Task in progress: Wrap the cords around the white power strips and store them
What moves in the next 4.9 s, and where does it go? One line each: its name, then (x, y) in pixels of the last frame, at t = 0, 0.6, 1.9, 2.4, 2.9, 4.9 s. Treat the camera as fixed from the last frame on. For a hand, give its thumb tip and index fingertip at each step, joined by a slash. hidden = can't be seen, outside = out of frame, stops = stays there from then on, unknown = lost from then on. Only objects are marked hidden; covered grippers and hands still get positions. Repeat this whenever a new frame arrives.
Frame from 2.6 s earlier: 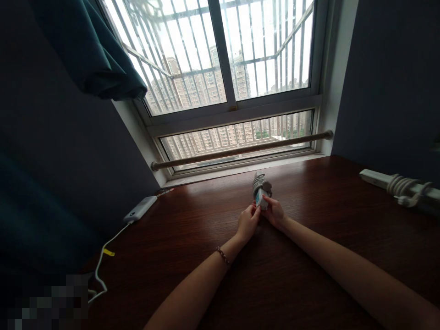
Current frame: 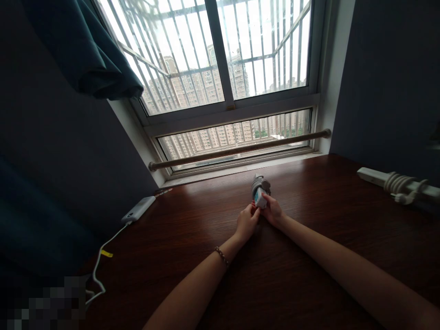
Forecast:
white power strip with grey cord: (261, 191) (261, 191) (377, 194) (380, 196) (376, 195) (373, 193)
right hand: (262, 194)/(259, 196) (262, 194)/(258, 196) (395, 205)/(406, 194) (397, 211)/(410, 197) (393, 215)/(405, 197) (428, 188)/(436, 189)

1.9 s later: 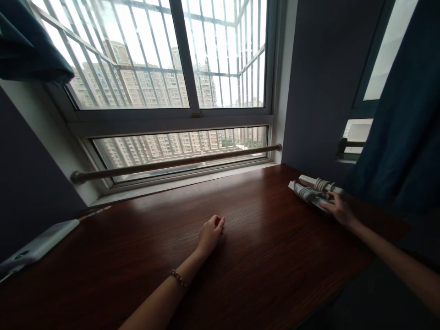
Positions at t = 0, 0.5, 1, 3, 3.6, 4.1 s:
right hand: (320, 203)/(326, 194) (322, 207)/(328, 196) (320, 210)/(326, 196) (336, 189)/(340, 189) (338, 198)/(342, 186) (335, 200)/(342, 186)

